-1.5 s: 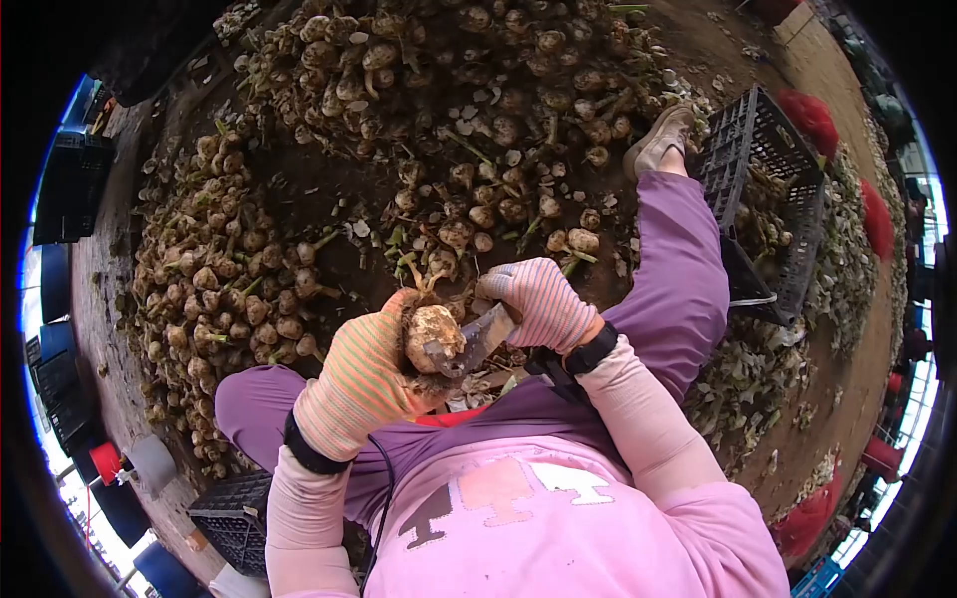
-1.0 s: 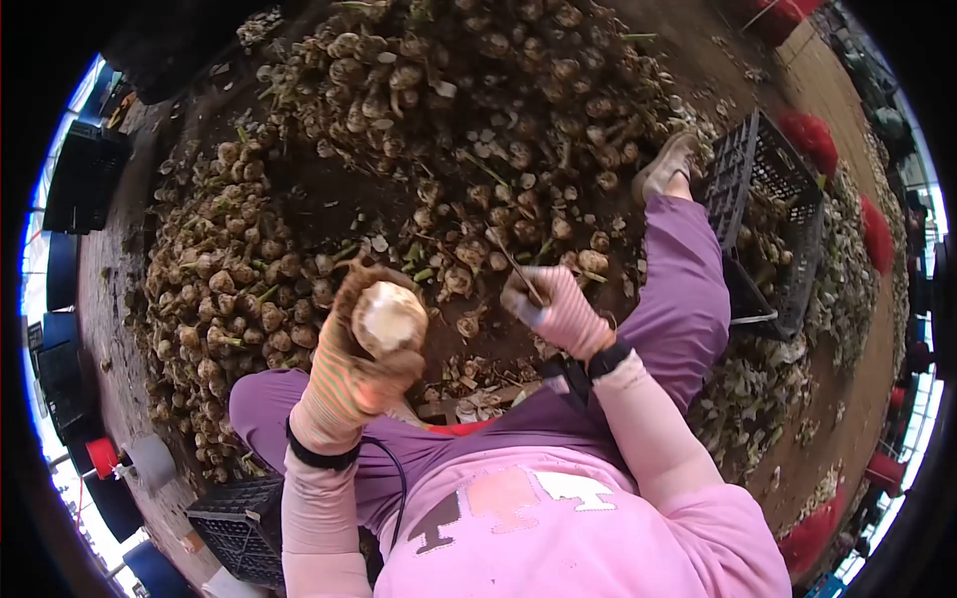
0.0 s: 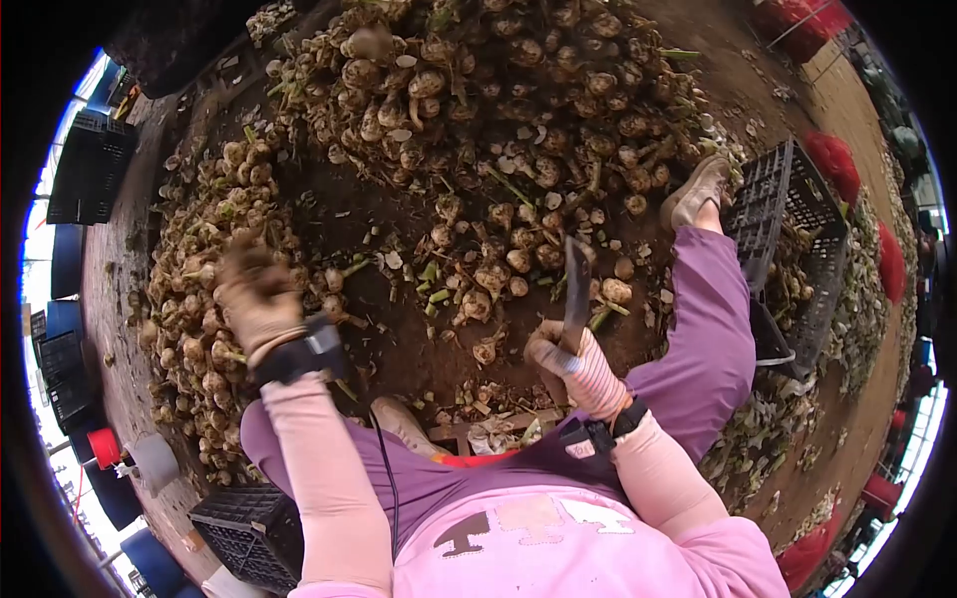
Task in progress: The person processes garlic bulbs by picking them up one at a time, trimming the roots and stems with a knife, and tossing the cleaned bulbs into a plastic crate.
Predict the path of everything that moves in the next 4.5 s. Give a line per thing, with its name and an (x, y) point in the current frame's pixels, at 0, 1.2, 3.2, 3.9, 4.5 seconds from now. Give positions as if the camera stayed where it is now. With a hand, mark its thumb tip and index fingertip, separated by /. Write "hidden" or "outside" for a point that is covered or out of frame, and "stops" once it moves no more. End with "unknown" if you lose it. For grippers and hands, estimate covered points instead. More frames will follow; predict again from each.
curved knife: (574, 311) (564, 327) (572, 334) (532, 353) (547, 359)
garlic bulb: (484, 351) (406, 332) (433, 267) (476, 248) (459, 313)
left hand: (224, 253)/(242, 234) (430, 409)/(426, 361) (420, 256)/(429, 250) (487, 292)/(467, 269) (486, 369)/(477, 343)
right hand: (534, 346)/(536, 361) (548, 341)/(545, 342) (540, 366)/(527, 377) (510, 391)/(495, 396) (545, 381)/(543, 364)

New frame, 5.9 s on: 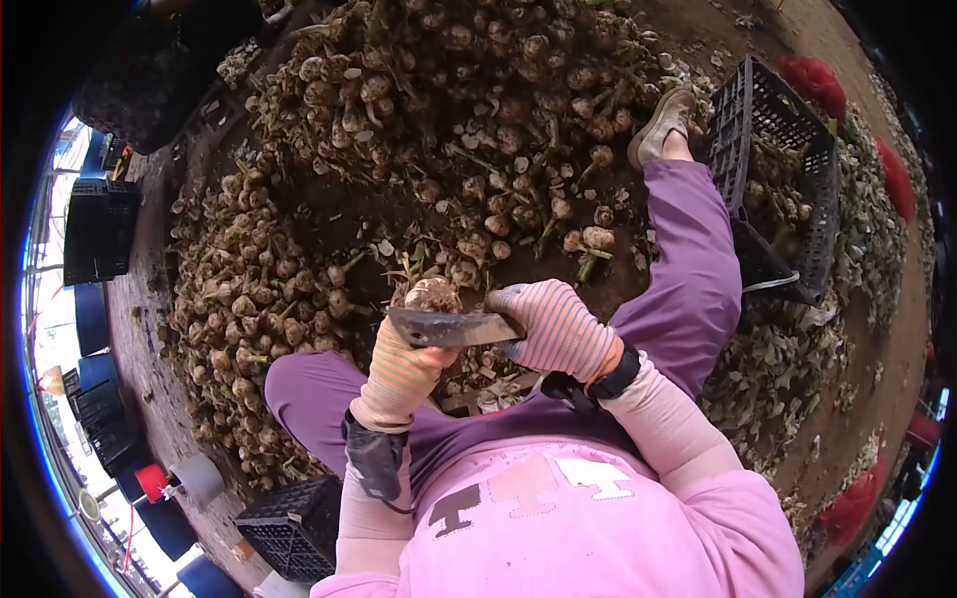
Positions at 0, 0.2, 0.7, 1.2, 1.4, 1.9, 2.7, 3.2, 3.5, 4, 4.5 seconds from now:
curved knife: (461, 329) (459, 336) (472, 298) (533, 216) (535, 211) (538, 220) (523, 239) (553, 217) (583, 208) (557, 246) (498, 306)
garlic bulb: (432, 300) (438, 307) (440, 344) hidden hidden hidden hidden hidden hidden hidden hidden
garlic bulb: hidden hidden hidden (469, 307) (472, 301) (410, 266) hidden hidden hidden hidden hidden
garlic bulb: (464, 274) (464, 274) (464, 274) (464, 274) (464, 274) (464, 274) (464, 275) (181, 253) hidden hidden hidden
large rooty garlic bulb: hidden hidden hidden (472, 244) (472, 244) (472, 244) (472, 244) (472, 244) (463, 238) (447, 226) (398, 269)
left hand: (464, 337)/(451, 293) (458, 341)/(462, 311) (437, 335)/(455, 319) (398, 286)/(401, 267) (487, 314)/(480, 300) (445, 298)/(435, 251) (453, 271)/(428, 261) (207, 294)/(220, 266) (500, 255)/(451, 243) (449, 236)/(452, 208) (391, 312)/(395, 255)
right hand: (504, 340)/(493, 309) (501, 347)/(489, 315) (503, 310)/(501, 296) (508, 256)/(506, 256) (510, 252)/(509, 256) (513, 264)/(514, 265) (509, 274)/(511, 266) (526, 256)/(528, 252) (532, 243)/(536, 252) (527, 258)/(532, 258) (529, 313)/(522, 288)

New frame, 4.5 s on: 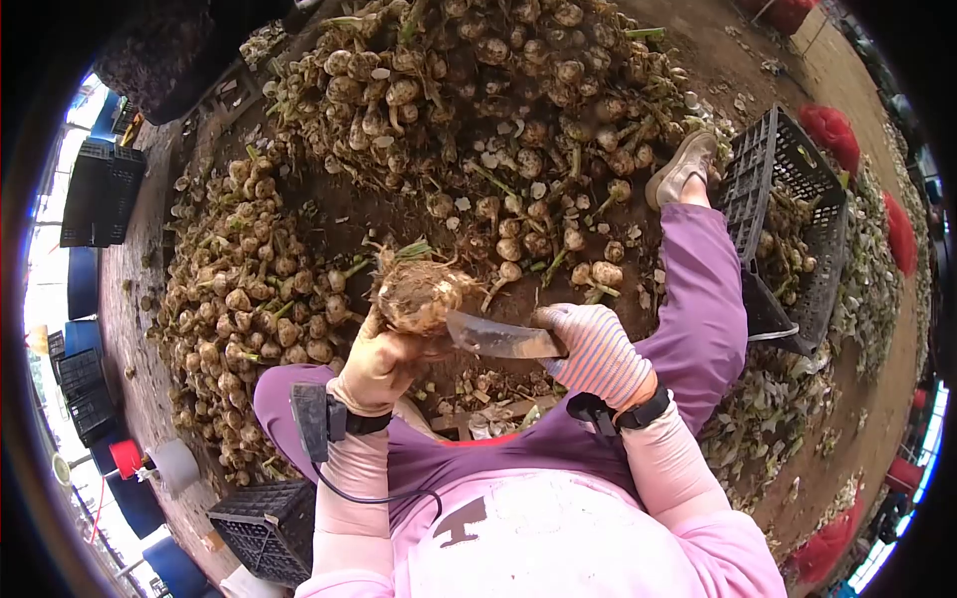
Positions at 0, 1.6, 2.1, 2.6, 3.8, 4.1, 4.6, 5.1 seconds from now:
curved knife: (511, 341) (499, 391) (536, 281) (521, 336) (567, 296) (484, 368) (502, 382) (539, 333)
large rooty garlic bulb: (417, 296) (480, 375) (409, 345) (451, 361) hidden hidden hidden hidden
garlic bulb with stalk: (510, 272) (510, 272) (510, 272) (510, 272) (455, 241) (460, 328) (481, 362) (403, 301)
left hand: (406, 341)/(410, 276) (502, 423)/(509, 382) (373, 350)/(419, 306) (384, 301)/(412, 332) (442, 244)/(463, 246) (432, 312)/(458, 297) (457, 326)/(484, 340) (389, 332)/(423, 277)
right hand: (543, 352)/(538, 326) (520, 374)/(508, 348) (524, 313)/(525, 308) (495, 351)/(489, 347) (544, 300)/(546, 294) (527, 373)/(519, 335) (532, 369)/(526, 345) (513, 347)/(513, 348)

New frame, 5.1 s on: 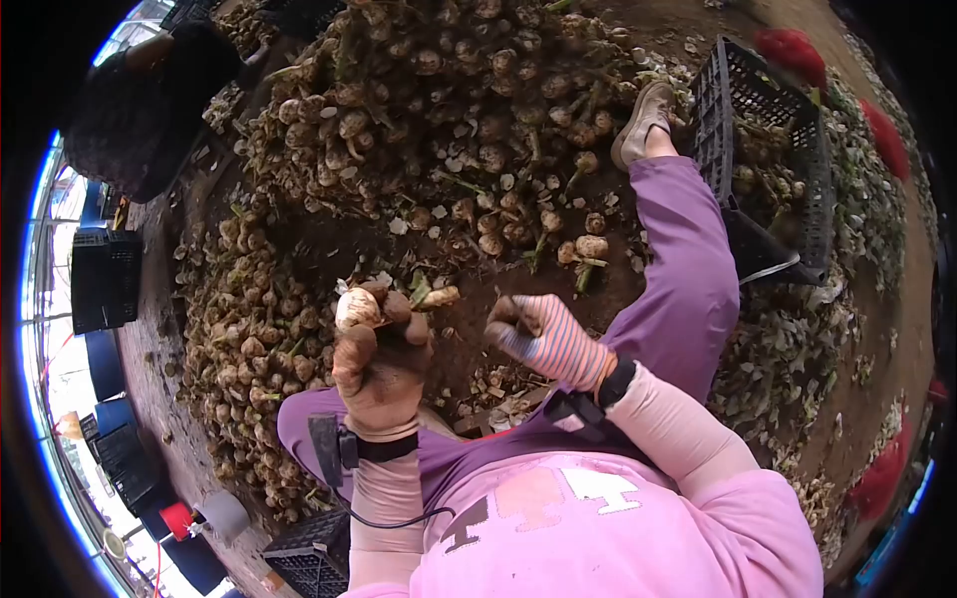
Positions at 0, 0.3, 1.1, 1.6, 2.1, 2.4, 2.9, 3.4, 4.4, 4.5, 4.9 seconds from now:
curved knife: (511, 317) (489, 310) (575, 214) (574, 218) (462, 319) (468, 318) (525, 231) (496, 246) (492, 359) (490, 300) (502, 256)
garlic bulb with stalk: (359, 311) (411, 299) hidden hidden hidden hidden hidden hidden hidden hidden hidden
small garlic bulb: hidden hidden hidden (473, 284) (441, 290) (410, 302) hidden hidden hidden hidden hidden
garlic bulb: hidden hidden hidden hidden hidden hidden hidden (434, 248) (466, 354) (478, 409) (464, 321)
left hand: (353, 340)/(378, 287) (388, 322)/(432, 271) (508, 260)/(486, 234) (476, 293)/(475, 283) (468, 328)/(452, 298) (391, 323)/(393, 303) (427, 259)/(422, 232) (435, 271)/(427, 239) (479, 367)/(477, 350) (452, 367)/(465, 364) (458, 315)/(461, 289)
right hand: (488, 335)/(490, 336) (484, 332)/(476, 333) (520, 247)/(515, 255) (529, 249)/(527, 261) (494, 326)/(487, 299) (498, 328)/(487, 302) (505, 272)/(507, 275) (504, 274)/(505, 265) (510, 335)/(502, 315) (511, 312)/(506, 299) (497, 317)/(480, 303)

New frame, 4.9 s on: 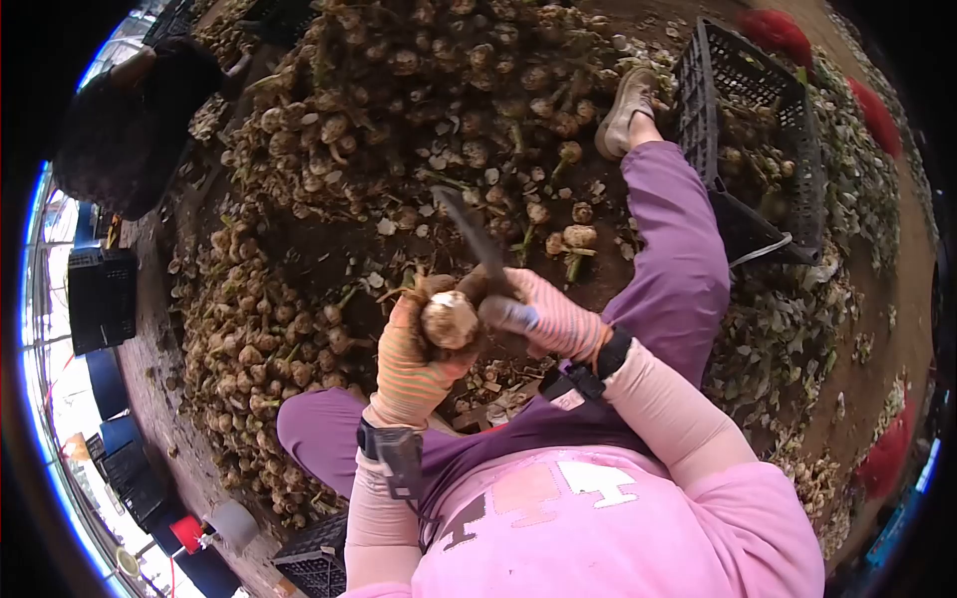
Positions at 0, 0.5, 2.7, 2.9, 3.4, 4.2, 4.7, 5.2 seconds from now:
curved knife: (481, 251) (478, 266) (672, 167) (538, 204) (473, 319) (475, 281) (487, 266) (505, 257)
garlic bulb: (449, 318) (433, 303) hidden hidden hidden hidden hidden hidden
large pale garlic bulb: (580, 236) (580, 236) (523, 230) (473, 234) (448, 289) (425, 327) (442, 329) (412, 319)
left hand: (442, 313)/(445, 286) (442, 304)/(437, 278) (506, 213)/(525, 220) (475, 273)/(465, 206) (490, 325)/(480, 292) (451, 350)/(454, 324) (432, 323)/(445, 292) (361, 307)/(390, 268)
right hand: (478, 313)/(462, 299) (484, 320)/(478, 277) (604, 182)/(594, 195) (542, 243)/(540, 229) (516, 328)/(501, 299) (492, 305)/(489, 289) (501, 290)/(500, 276) (490, 301)/(484, 298)

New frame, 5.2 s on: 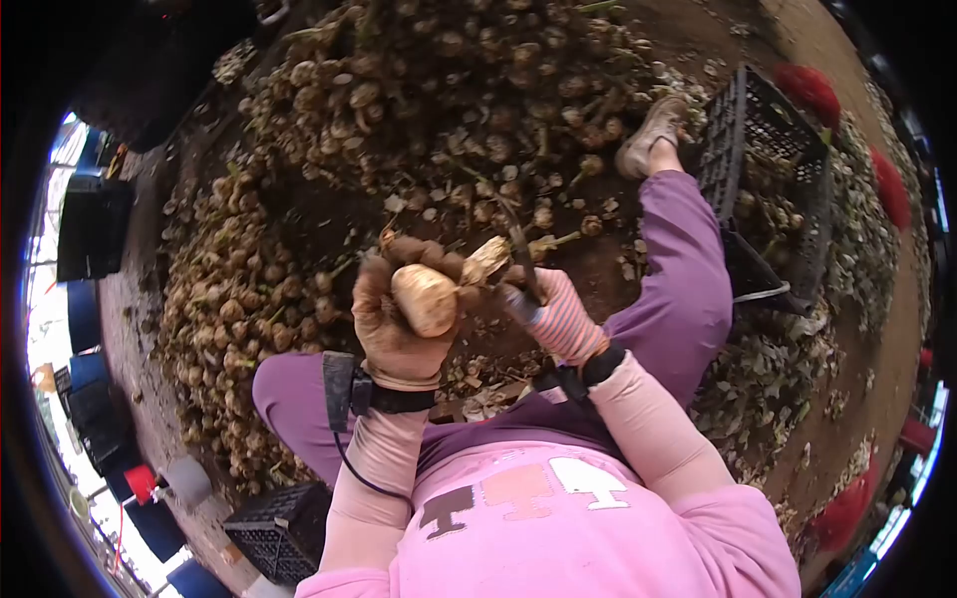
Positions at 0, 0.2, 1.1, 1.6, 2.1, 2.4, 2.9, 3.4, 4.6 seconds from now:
curved knife: (522, 254) (514, 267) (452, 262) (385, 323) (420, 283) (455, 265) (669, 136) (575, 114) (586, 143)
left hand: (375, 277)/(412, 243) (383, 251)/(422, 258) (244, 231)/(216, 188) (305, 207)/(286, 172) (369, 211)/(355, 175) (427, 248)/(420, 220) (522, 280)/(514, 263) (577, 289)/(583, 276) (556, 263)/(552, 236)
right hand: (500, 295)/(493, 291) (495, 301)/(489, 295) (418, 352)/(419, 322) (374, 418)/(376, 365) (395, 388)/(406, 344) (434, 320)/(446, 310) (640, 133)/(635, 138) (559, 134)/(570, 140) (608, 179)/(620, 167)

